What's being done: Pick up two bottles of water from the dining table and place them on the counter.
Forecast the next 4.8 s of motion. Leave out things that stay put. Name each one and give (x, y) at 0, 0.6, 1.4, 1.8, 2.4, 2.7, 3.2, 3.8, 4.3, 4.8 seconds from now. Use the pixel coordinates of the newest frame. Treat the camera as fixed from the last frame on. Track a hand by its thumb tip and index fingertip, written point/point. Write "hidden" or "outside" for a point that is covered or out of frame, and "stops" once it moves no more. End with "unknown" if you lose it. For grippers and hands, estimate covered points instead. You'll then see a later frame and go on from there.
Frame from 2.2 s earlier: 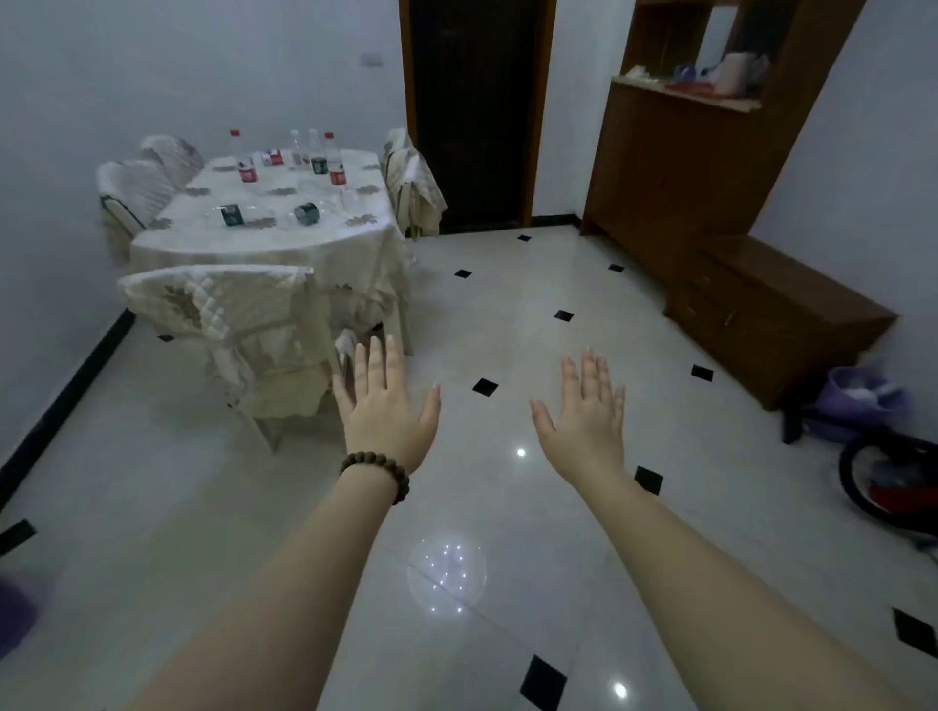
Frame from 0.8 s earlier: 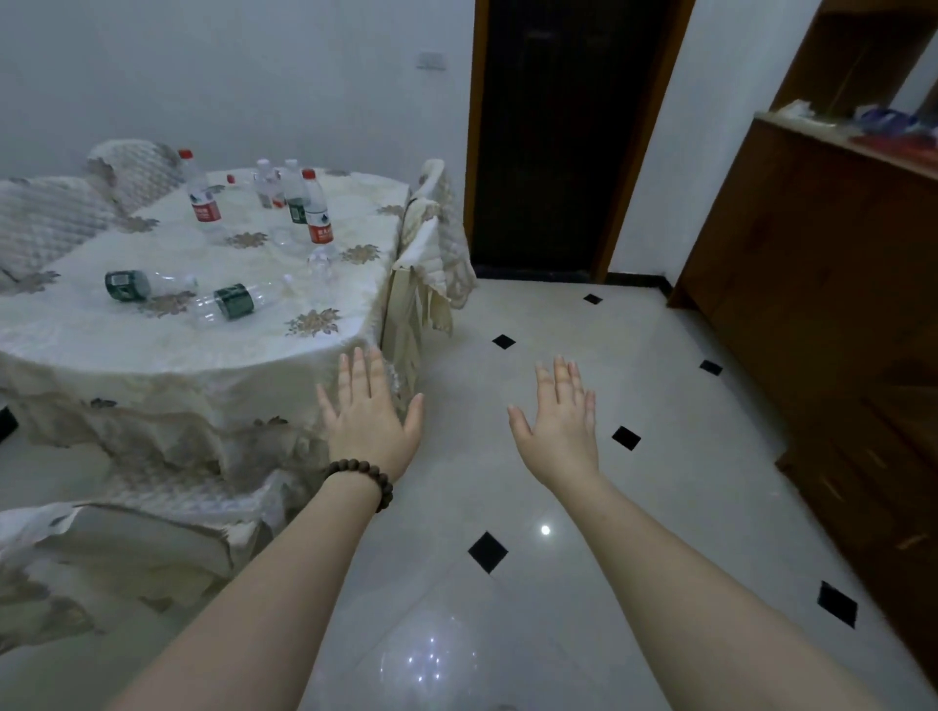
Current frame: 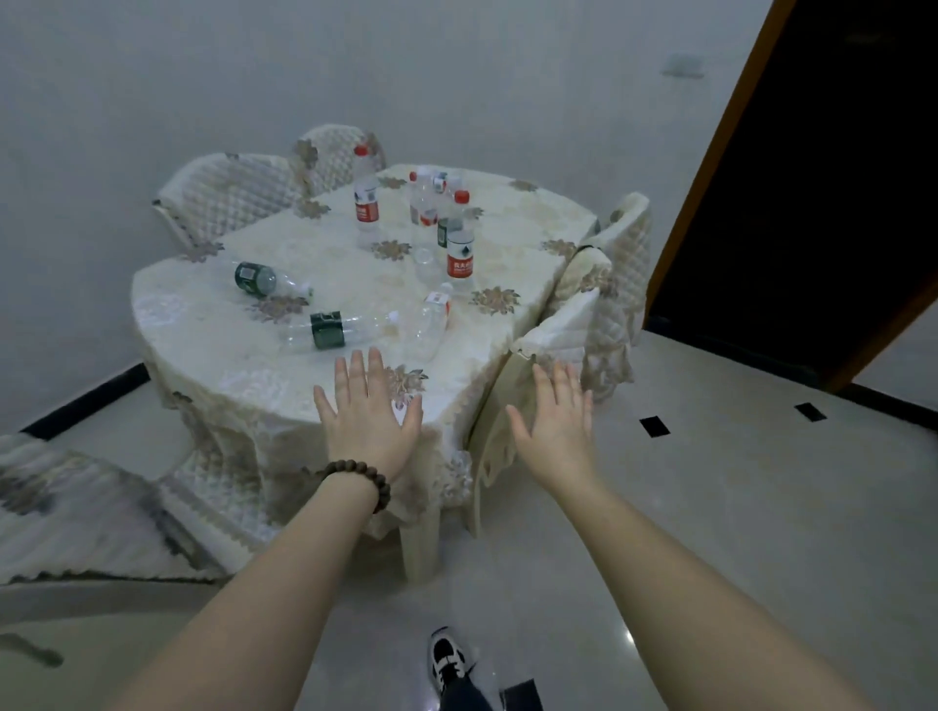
white-capped bottle with red and white label: (431, 323) (431, 323) (431, 326) (425, 333) (401, 274) (417, 239) (514, 191) (705, 202) outside outside
red-capped bottle with red and white label: (460, 248) (460, 248) (460, 248) (460, 248) (460, 246) (476, 220) (583, 173) (788, 237) outside hidden
left hand: (413, 391)/(368, 349) (408, 268)/(369, 243) (463, 301)/(422, 297) (446, 307)/(421, 313) (435, 254)/(408, 252) (451, 221)/(425, 220) (545, 178)/(517, 176) (730, 204)/(709, 183) outside outside
right hand: (513, 402)/(542, 362) (499, 266)/(513, 245) (481, 258)/(484, 234) (471, 257)/(478, 230) (454, 253)/(462, 235) (470, 228)/(479, 212) (569, 180)/(590, 165) (757, 235)/(803, 227) outside unknown

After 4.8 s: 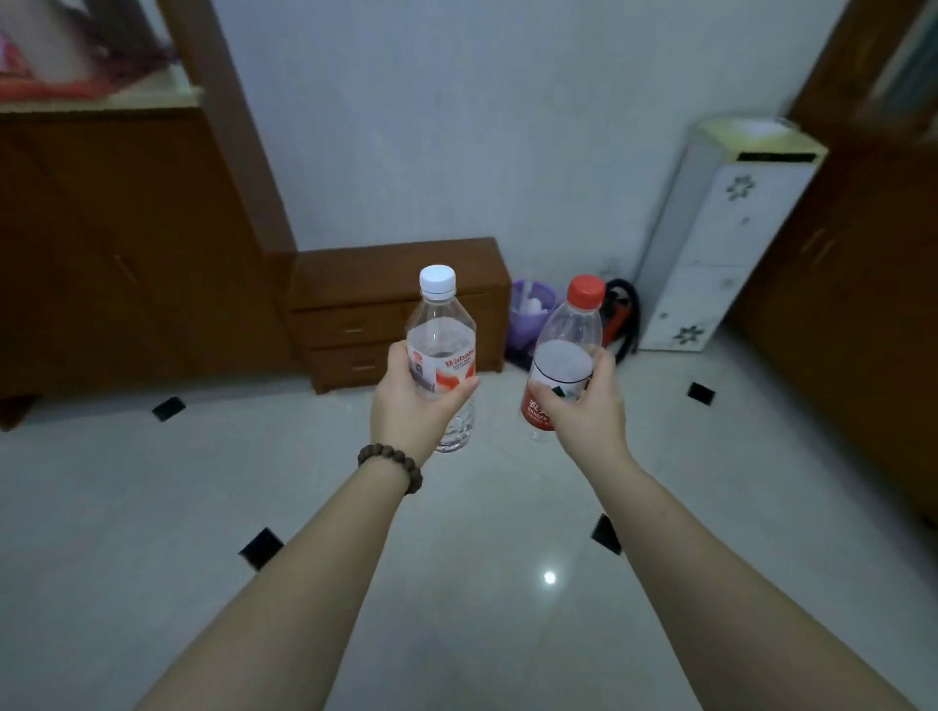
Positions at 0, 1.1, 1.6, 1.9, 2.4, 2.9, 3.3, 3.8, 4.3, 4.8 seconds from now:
white-capped bottle with red and white label: (443, 359) (823, 222) (902, 190) outside outside outside outside outside outside outside
red-capped bottle with red and white label: (561, 361) (916, 287) outside outside outside outside outside outside outside outside
left hand: (478, 378)/(435, 348) (841, 241)/(819, 218) (919, 206)/(897, 188) outside outside outside outside outside outside (865, 171)/(832, 160)
right hand: (532, 383)/(569, 352) (885, 278)/outside outside outside outside outside outside outside outside (890, 164)/(884, 153)

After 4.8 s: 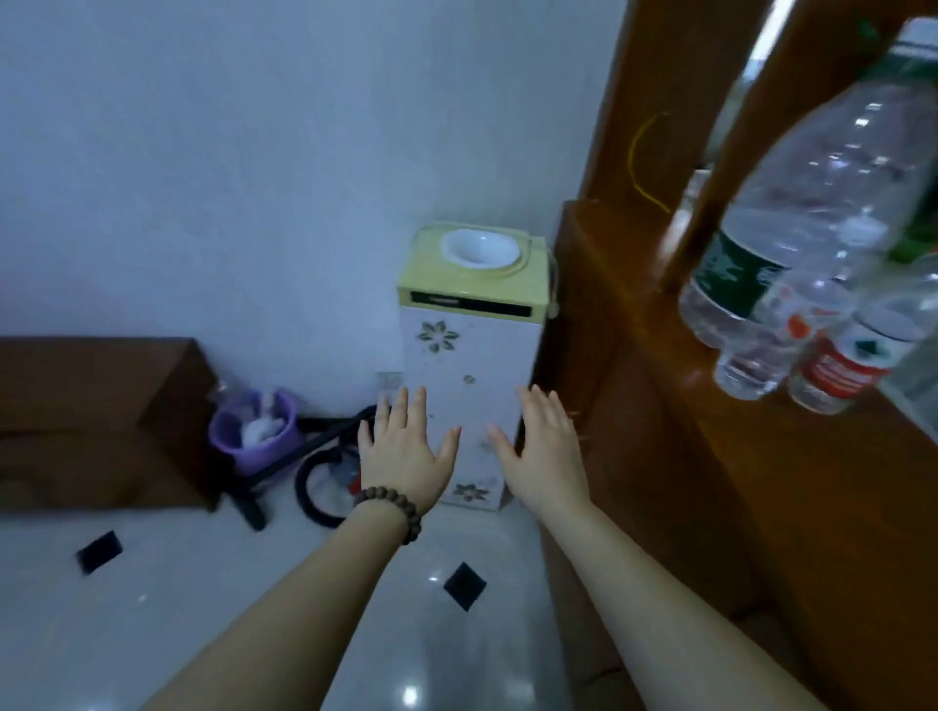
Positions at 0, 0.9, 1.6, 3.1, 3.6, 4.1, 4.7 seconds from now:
right hand: (490, 419)/(520, 380) outside unknown

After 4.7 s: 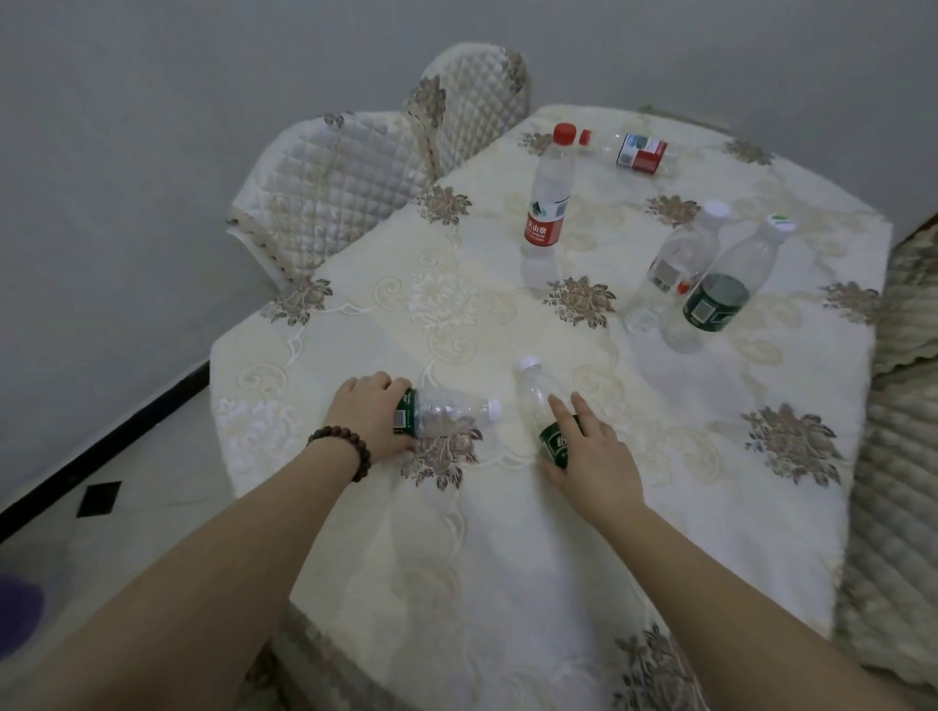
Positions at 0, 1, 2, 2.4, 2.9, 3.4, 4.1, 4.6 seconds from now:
white-capped bottle with green label: (558, 434) (893, 526) hidden hidden hidden hidden hidden hidden
white-capped bottle with green label: (412, 412) (732, 454) hidden hidden hidden hidden hidden hidden
left hand: (418, 435)/(408, 387) (790, 504)/(720, 453) unknown
right hand: (542, 453)/(556, 393) (854, 528)/(913, 523) unknown

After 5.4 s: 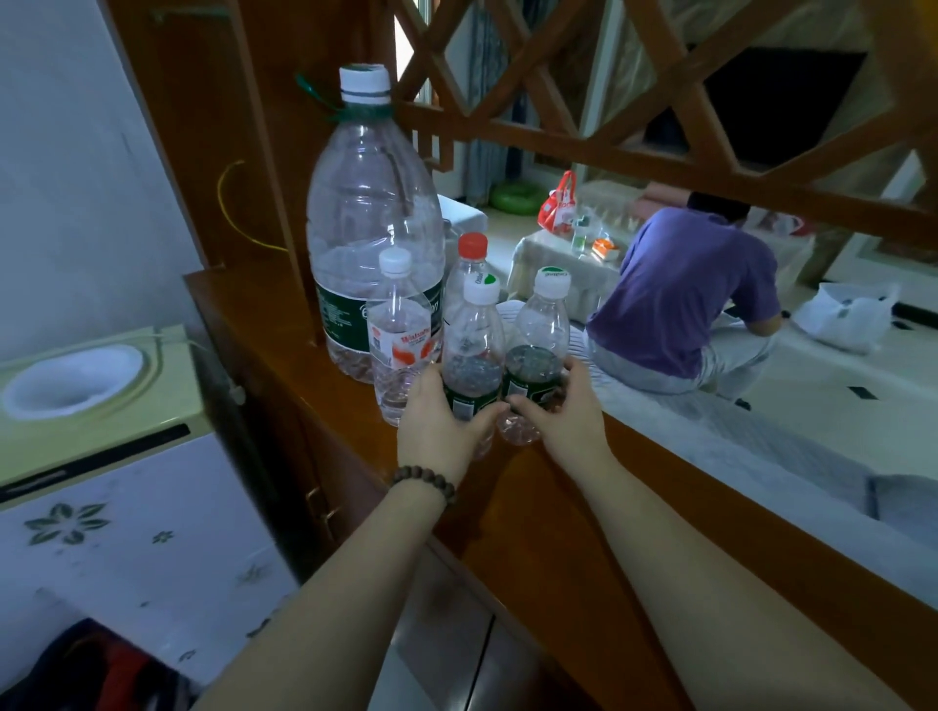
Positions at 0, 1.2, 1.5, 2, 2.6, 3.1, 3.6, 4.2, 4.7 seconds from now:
white-capped bottle with green label: (536, 364) (522, 387) stops
white-capped bottle with green label: (473, 371) (455, 391) stops
left hand: (509, 400)/(460, 367) outside unknown
right hand: (507, 398)/(546, 358) outside/(248, 606) outside unknown

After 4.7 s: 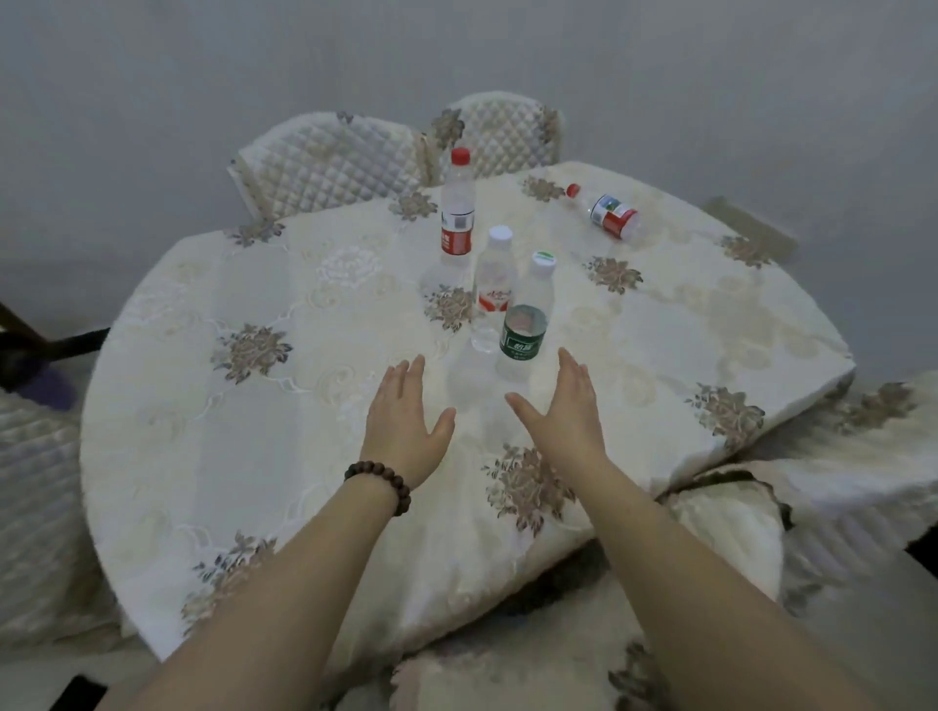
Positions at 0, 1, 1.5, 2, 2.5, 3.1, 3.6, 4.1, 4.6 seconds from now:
white-capped bottle with red and white label: (494, 290) (495, 289) (440, 286) (107, 478) hidden hidden hidden hidden hidden
white-capped bottle with green label: (526, 320) (569, 303) (503, 306) (267, 408) outside hidden hidden hidden hidden
left hand: (449, 402)/(415, 350) (523, 303)/(481, 277) (474, 296)/(434, 282) (175, 455)/(87, 462) unknown
right hand: (509, 388)/(565, 348) (550, 317)/(578, 290) (489, 326)/(510, 289) (252, 454)/(268, 375) unknown

